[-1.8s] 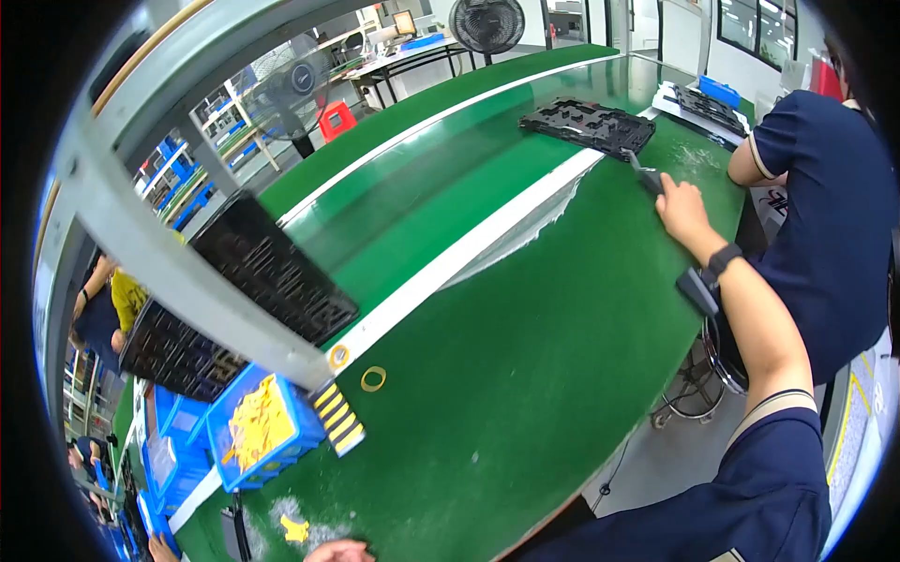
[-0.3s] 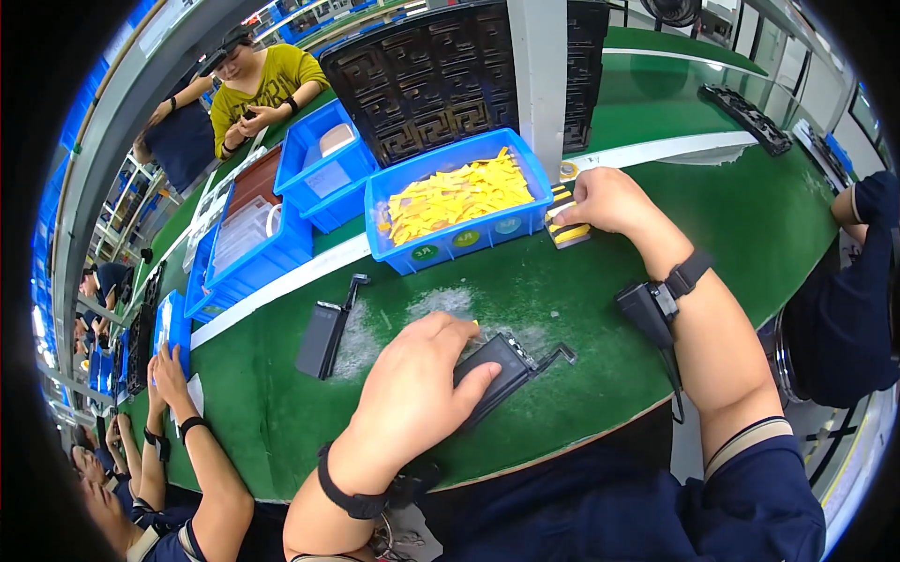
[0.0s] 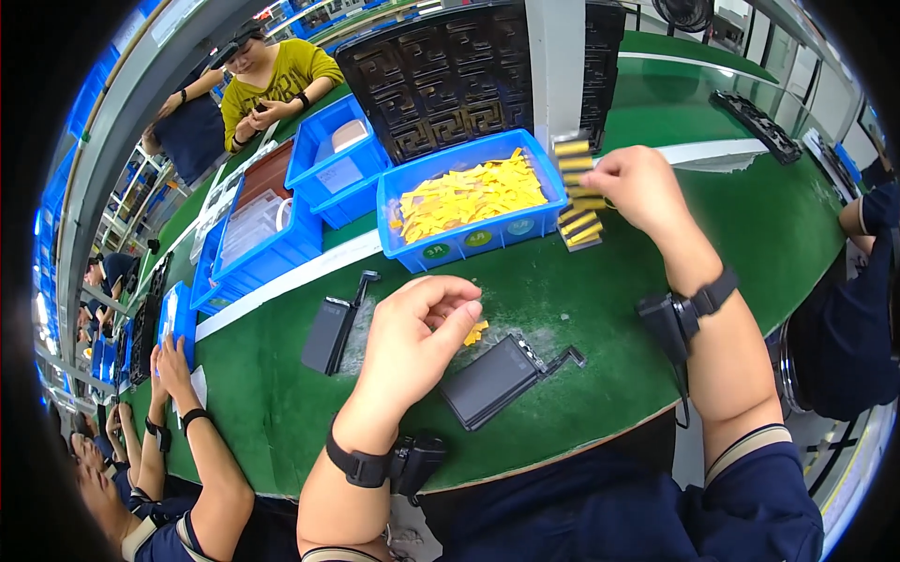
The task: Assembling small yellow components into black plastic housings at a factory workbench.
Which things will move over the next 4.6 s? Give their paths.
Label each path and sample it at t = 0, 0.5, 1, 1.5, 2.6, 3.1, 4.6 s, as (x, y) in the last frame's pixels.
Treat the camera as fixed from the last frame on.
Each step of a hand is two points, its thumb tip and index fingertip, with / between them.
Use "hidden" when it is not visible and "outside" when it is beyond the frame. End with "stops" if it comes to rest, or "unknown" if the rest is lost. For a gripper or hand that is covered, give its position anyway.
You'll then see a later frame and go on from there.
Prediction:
yellow and black striped adhesive sheet: (578, 192) (500, 249) (538, 231) (520, 263) (518, 278) (527, 284) (544, 315)
flat black battery with flex cable: (489, 378) (489, 378) (489, 378) (491, 356) (483, 340) (488, 345) (472, 327)
left hand: (475, 312)/(471, 290) (467, 297)/(457, 269) (463, 320)/(453, 298) (502, 337)/(486, 317) (490, 312)/(488, 290) (495, 314)/(493, 291) (474, 306)/(462, 261)
right hand: (587, 179)/(602, 180) (496, 270)/(498, 271) (502, 257)/(498, 235) (500, 285)/(496, 262) (500, 287)/(502, 274) (499, 292)/(507, 277) (509, 285)/(506, 277)

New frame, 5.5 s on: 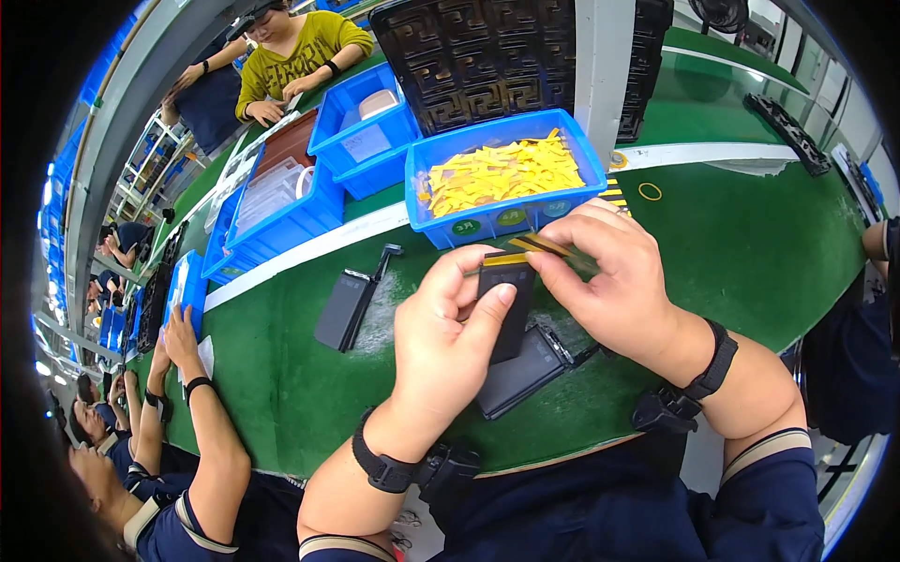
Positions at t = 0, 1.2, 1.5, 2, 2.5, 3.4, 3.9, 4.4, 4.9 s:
yellow and black striped adhesive sheet: (551, 250) (553, 255) (549, 269) (549, 268) (565, 222) (549, 259) (559, 256) (560, 271) (552, 281)
flat black battery with flex cable: (503, 308) (346, 310) stops
flat black battery with flex cable: (520, 372) (520, 372) (520, 372) (520, 372) (520, 372) (510, 326) (519, 332) (502, 316) (493, 305)
left hand: (507, 289)/(497, 254) (494, 290)/(496, 265) (492, 289)/(495, 260) (505, 299)/(507, 260) (482, 298)/(472, 270) (520, 300)/(518, 275) (527, 306)/(522, 278) (515, 291)/(509, 265) (503, 291)/(494, 257)
right hand: (543, 259)/(549, 246) (531, 292)/(528, 267) (532, 308)/(524, 278) (527, 300)/(525, 276) (547, 245)/(534, 225) (536, 271)/(530, 251) (533, 272)/(543, 252) (560, 271)/(551, 262) (544, 288)/(541, 274)

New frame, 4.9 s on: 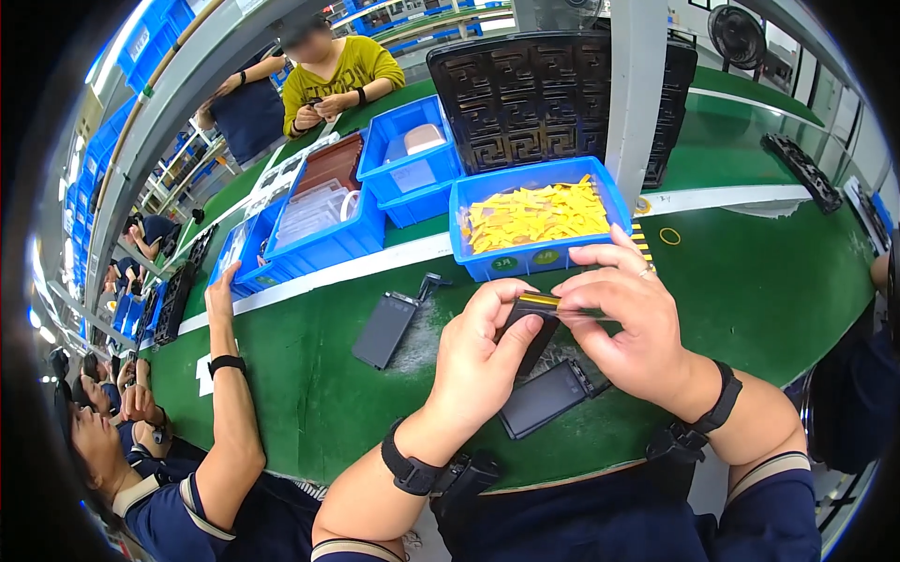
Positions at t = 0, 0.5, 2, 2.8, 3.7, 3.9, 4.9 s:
yellow and black striped adhesive sheet: (579, 313) (580, 272) (564, 310) (574, 296) (574, 298) (580, 301) (590, 318)
flat black battery with flex cable: (529, 332) (526, 335) (387, 323) (387, 323) (387, 323) hidden hidden
flat black battery with flex cable: (543, 398) (543, 398) (543, 398) (557, 380) (542, 355) (546, 359) (527, 344)
left hand: (535, 321)/(528, 289) (527, 309)/(526, 284) (523, 322)/(526, 288) (570, 395)/(556, 356) (546, 330)/(547, 309) (554, 332)/(553, 311) (533, 311)/(533, 297)
right hand: (572, 320)/(571, 307) (581, 285)/(584, 272) (556, 337)/(552, 323) (568, 304)/(562, 290) (563, 306)/(566, 292) (560, 307)/(567, 292) (578, 315)/(573, 312)

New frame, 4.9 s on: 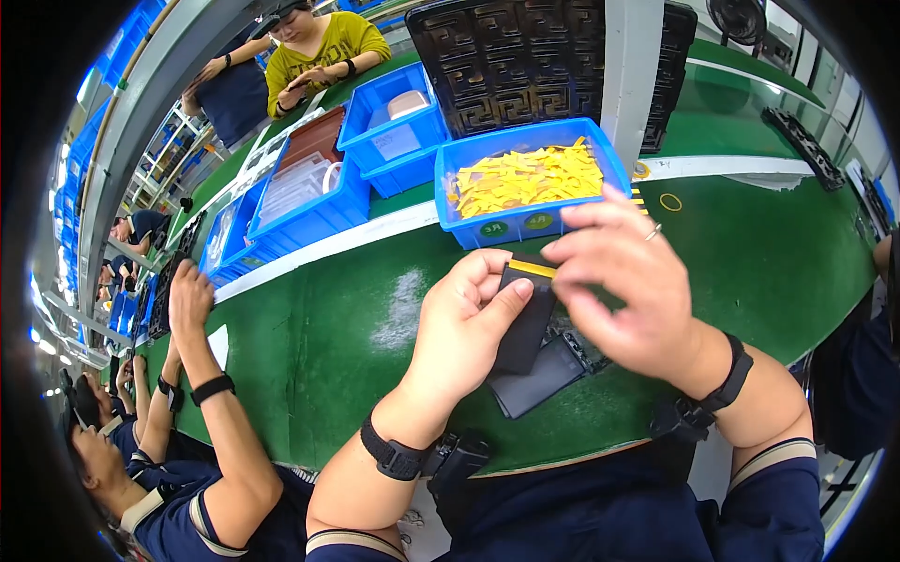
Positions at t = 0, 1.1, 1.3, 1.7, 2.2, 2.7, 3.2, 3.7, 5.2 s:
yellow and black striped adhesive sheet: (591, 288) (567, 250) (572, 272) (565, 257) (562, 276) (547, 294) (566, 260) (609, 236) (559, 270)
flat black battery with flex cable: (522, 318) (522, 311) (526, 310) (372, 288) (368, 302) stops
flat black battery with flex cable: (539, 377) (539, 377) (539, 377) (539, 377) (539, 377) (539, 377) (554, 360) (538, 339) (531, 329)
left hand: (528, 282)/(527, 266) (527, 282)/(525, 257) (530, 287)/(521, 260) (354, 247)/(358, 247) (514, 294)/(516, 277) (532, 300)/(539, 269) (564, 380)/(551, 332) (553, 314)/(547, 304) (545, 301)/(544, 280)
right hand: (577, 286)/(572, 281) (568, 267)/(571, 251) (566, 284)/(576, 276) (563, 277)/(575, 266) (554, 295)/(553, 287) (552, 286)/(550, 276) (565, 266)/(554, 257) (597, 235)/(597, 224) (562, 274)/(563, 260)

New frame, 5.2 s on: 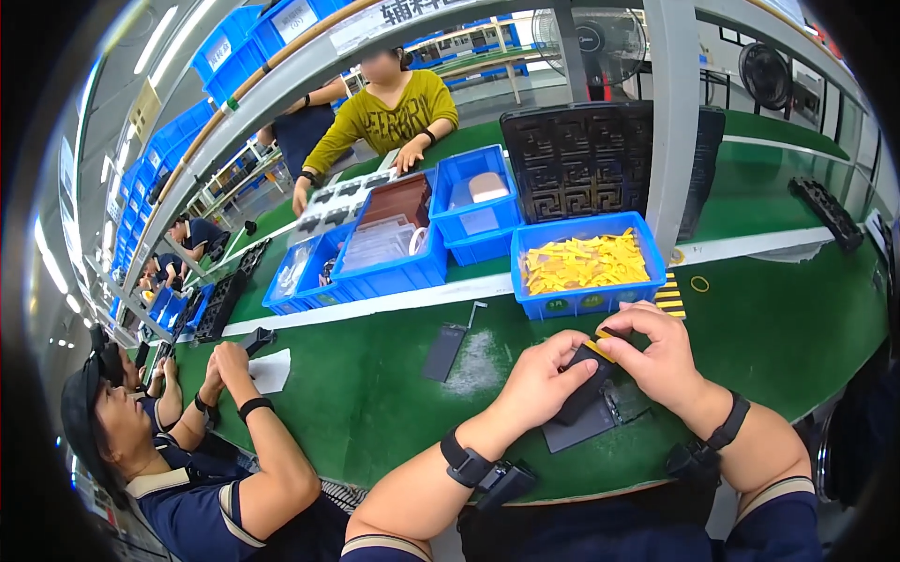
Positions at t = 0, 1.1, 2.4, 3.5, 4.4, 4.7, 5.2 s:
yellow and black striped adhesive sheet: (605, 340) (603, 333) (592, 337) (590, 350) (603, 335) (602, 348) (585, 351)
flat black battery with flex cable: (581, 384) (578, 380) (575, 376) (577, 359) (580, 369) (520, 343) (454, 354)
left hand: (591, 365)/(591, 349) (587, 363)/(589, 345) (574, 353)/(576, 338) (588, 362)/(583, 329) (585, 358)/(578, 335) (508, 309)/(508, 302) (565, 358)/(565, 343)
right hand: (607, 344)/(608, 332) (597, 342)/(603, 326) (605, 347)/(610, 338) (606, 357)/(611, 350) (607, 346)/(614, 340) (605, 357)/(612, 350) (592, 362)/(597, 356)

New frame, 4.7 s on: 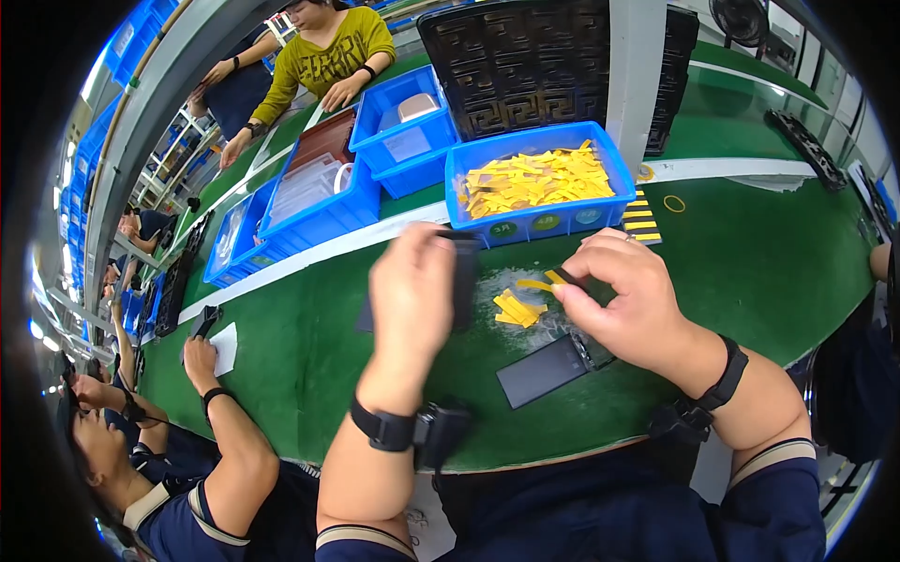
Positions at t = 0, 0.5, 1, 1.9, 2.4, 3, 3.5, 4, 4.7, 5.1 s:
yellow and black striped adhesive sheet: (560, 280) (540, 284) (539, 296) (564, 271) (557, 280) (555, 281) (545, 280) hidden hidden hidden
flat black battery with flex cable: (456, 281) (381, 304) stops
flat black battery with flex cable: (541, 372) (541, 372) (541, 372) (541, 372) (555, 339) (543, 327) (542, 333) (532, 318) (534, 305) (530, 308)
left hand: (441, 242)/(442, 233) (515, 294)/(514, 277) (529, 300)/(532, 273) (511, 298)/(504, 281) (561, 341)/(548, 320) (545, 300)/(548, 285) (545, 309)/(543, 291) (533, 295)/(526, 278) (545, 298)/(541, 258) (529, 285)/(525, 263)
right hand: (565, 291)/(573, 282) (550, 297)/(556, 289) (547, 302)/(544, 290) (566, 257)/(564, 250) (560, 271)/(562, 264) (562, 274)/(563, 270) (561, 281)/(565, 271) (583, 257)/(584, 254) (562, 295)/(563, 287) (569, 266)/(570, 259)

